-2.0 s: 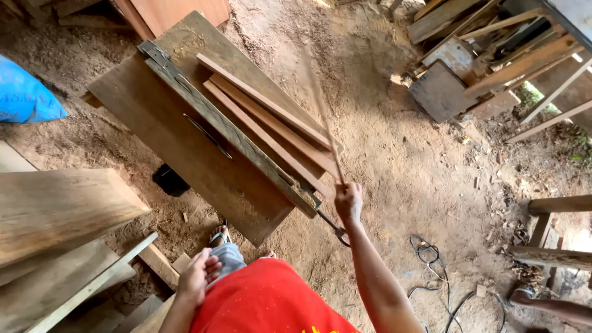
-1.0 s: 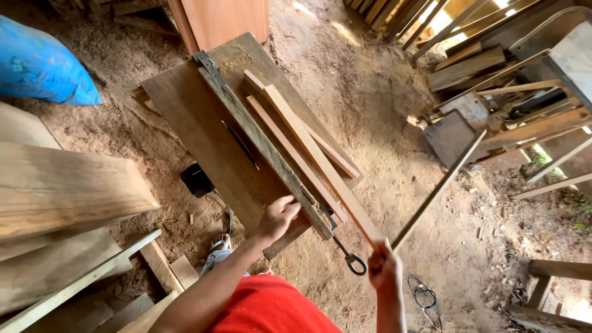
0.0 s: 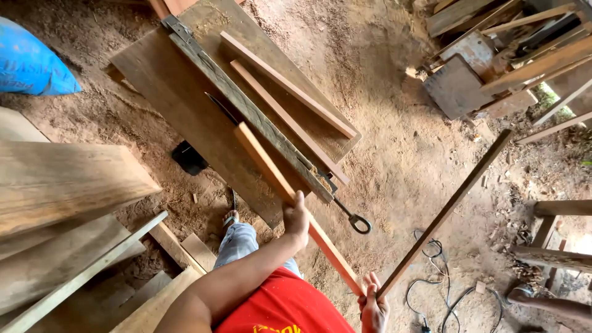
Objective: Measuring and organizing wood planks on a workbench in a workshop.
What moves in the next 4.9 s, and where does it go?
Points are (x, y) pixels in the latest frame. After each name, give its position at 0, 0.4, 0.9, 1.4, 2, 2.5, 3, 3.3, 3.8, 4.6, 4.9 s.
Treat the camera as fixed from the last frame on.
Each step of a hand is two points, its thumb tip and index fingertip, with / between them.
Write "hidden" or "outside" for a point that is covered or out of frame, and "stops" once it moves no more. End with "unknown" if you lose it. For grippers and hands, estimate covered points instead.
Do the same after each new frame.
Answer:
thin wooden push stick: (444, 215) (440, 235) (378, 195) (344, 196) (403, 220) (391, 221) (365, 205) (328, 206) (330, 197) (307, 196) (304, 194)
reddish wooden plank: (298, 205) (316, 227) (303, 202) (296, 199) (325, 229) (312, 218) (300, 204) (298, 201) (294, 198) (289, 193) (288, 190)
left hand: (299, 193)/(305, 205) (318, 221)/(306, 221) (299, 201)/(280, 188) (288, 196)/(278, 183) (318, 225)/(327, 227) (306, 224)/(285, 209) (288, 197)/(275, 189) (282, 198)/(276, 192) (276, 191)/(266, 185) (268, 180)/(256, 172) (266, 177)/(260, 173)
right hand: (375, 284)/(374, 273) (373, 301)/(379, 294) (365, 264)/(363, 259) (358, 265)/(363, 253) (399, 300)/(390, 293) (377, 278)/(377, 288) (359, 267)/(365, 256) (356, 263)/(364, 248) (360, 257)/(357, 248) (342, 254)/(343, 245) (339, 249)/(340, 242)

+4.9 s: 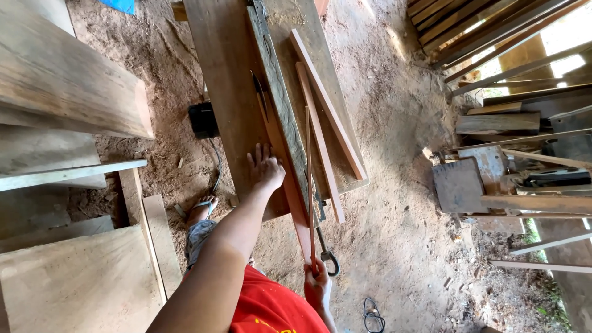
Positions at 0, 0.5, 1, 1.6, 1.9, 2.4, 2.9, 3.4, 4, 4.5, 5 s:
thin wooden push stick: (311, 190) (311, 146) (304, 135) stops
reddish wooden plank: (289, 183) (286, 177) (284, 166) (282, 164) (283, 165) (283, 162) (280, 156) (279, 153) (271, 142) stops
left hand: (278, 160)/(273, 154) (278, 156)/(269, 146) (278, 154)/(270, 142) (279, 152)/(270, 141) (278, 152)/(269, 140) (290, 197)/(282, 180) (289, 191)/(280, 178) (285, 187)/(280, 178) (280, 191)/(276, 175) (274, 195)/(273, 175) (204, 140)/(207, 137)
right hand: (307, 264)/(310, 257) (329, 221)/(330, 211) (312, 265)/(300, 234) (310, 245)/(297, 216) (310, 237)/(297, 209) (311, 234)/(296, 206) (309, 232)/(295, 205) (303, 223)/(291, 200) (291, 215)/(284, 191) (282, 209)/(280, 186) (287, 206)/(279, 179)

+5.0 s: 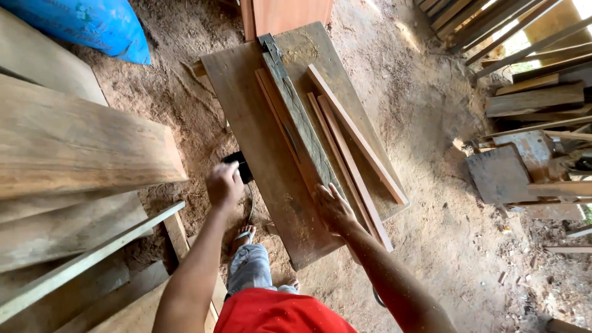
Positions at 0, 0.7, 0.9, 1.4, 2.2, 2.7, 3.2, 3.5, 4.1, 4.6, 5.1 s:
thin wooden push stick: (341, 165) (341, 165) (341, 165) (333, 158) (350, 183) (362, 290) (355, 307) (356, 306) (359, 287) (352, 267) (363, 265)
reddish wooden plank: (298, 155) (291, 133) (295, 128) (291, 136) (289, 137) (306, 123) (288, 131) (284, 129) (278, 114) (285, 105) (279, 116)
thin wooden offcut strip: hidden hidden hidden hidden hidden hidden hidden hidden (273, 119) (278, 116) (269, 104)
left hand: (235, 169)/(237, 165) (263, 107)/(269, 100) (262, 110)/(269, 103) (258, 108)/(265, 102) (254, 108)/(265, 101) (253, 104)/(268, 95) (254, 106)/(264, 95) (256, 104)/(259, 96) (269, 109)/(256, 75) (267, 106)/(257, 64) (259, 118)/(251, 78)
right hand: (325, 218)/(313, 193) (323, 215)/(311, 191) (329, 223)/(321, 205) (352, 201)/(355, 204) (386, 259)/(388, 252) outside outside outside outside outside/(392, 331) (401, 332)/(404, 320)

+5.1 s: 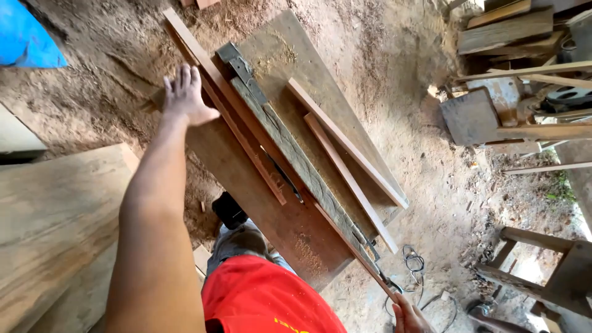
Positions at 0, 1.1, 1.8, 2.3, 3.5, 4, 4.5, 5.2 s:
thin wooden push stick: (356, 252) (338, 206) (423, 270) hidden hidden hidden (444, 304) (399, 249)
reddish wooden plank: (240, 109) (200, 48) (228, 82) (347, 170) stops
reddish wooden plank: (347, 143) (347, 143) (347, 143) (347, 143) (477, 229) outside (396, 331) (365, 292)
thin wooden offcut strip: (227, 115) (210, 120) stops
left hand: (218, 116)/(194, 65) (235, 94)/(227, 77) (249, 147)/(234, 119) (371, 199)/(348, 189) (446, 227)/(446, 223) outside (358, 296)/(355, 274) (331, 233)/(316, 215)
right hand: (396, 305)/(398, 293) (380, 271)/(383, 257) outside unknown

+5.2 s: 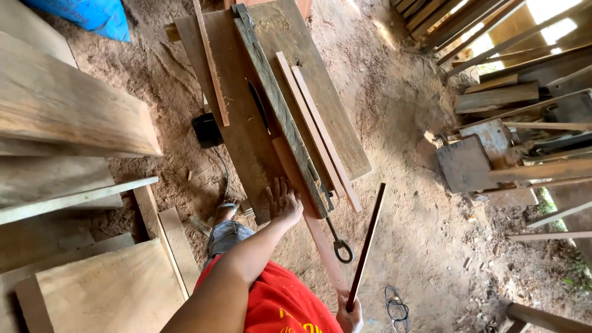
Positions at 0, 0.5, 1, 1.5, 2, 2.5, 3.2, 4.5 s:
thin wooden push stick: (366, 246) (358, 238) (343, 232) (339, 226) (345, 216) (327, 127) (316, 137) (316, 137)
reddish wooden plank: (310, 217) (309, 211) (306, 207) (305, 204) (307, 199) (303, 197) (302, 186) (287, 172)
left hand: (298, 195)/(288, 178) (297, 185)/(289, 174) (293, 182)/(289, 180) (291, 176)/(283, 169) (290, 171)/(284, 166) (291, 171)/(283, 169) (292, 169)/(284, 165) (301, 204)/(291, 191)
right hand: (342, 294)/(349, 292) (340, 290)/(349, 284) (338, 307)/(342, 307) (333, 283)/(337, 284) (338, 274)/(341, 280) (341, 185)/(345, 171) (348, 267)/(331, 243) (333, 244)/(313, 218)

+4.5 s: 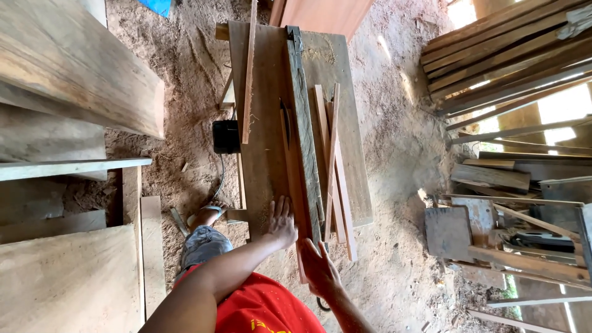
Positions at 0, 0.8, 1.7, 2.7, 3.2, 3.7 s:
reddish wooden plank: (295, 190) (293, 182) (294, 179) (292, 172) (291, 166) (288, 152)
left hand: (297, 224)/(291, 208) (293, 212)/(287, 199) (292, 208)/(286, 198) (283, 210)/(281, 201) (257, 111)/(262, 102) (268, 109)/(277, 103)
right hand: (318, 273)/(306, 242) (313, 259)/(301, 228) (303, 256)/(297, 224) (297, 236)/(294, 209) (294, 232)/(294, 203) (292, 223)/(289, 196)

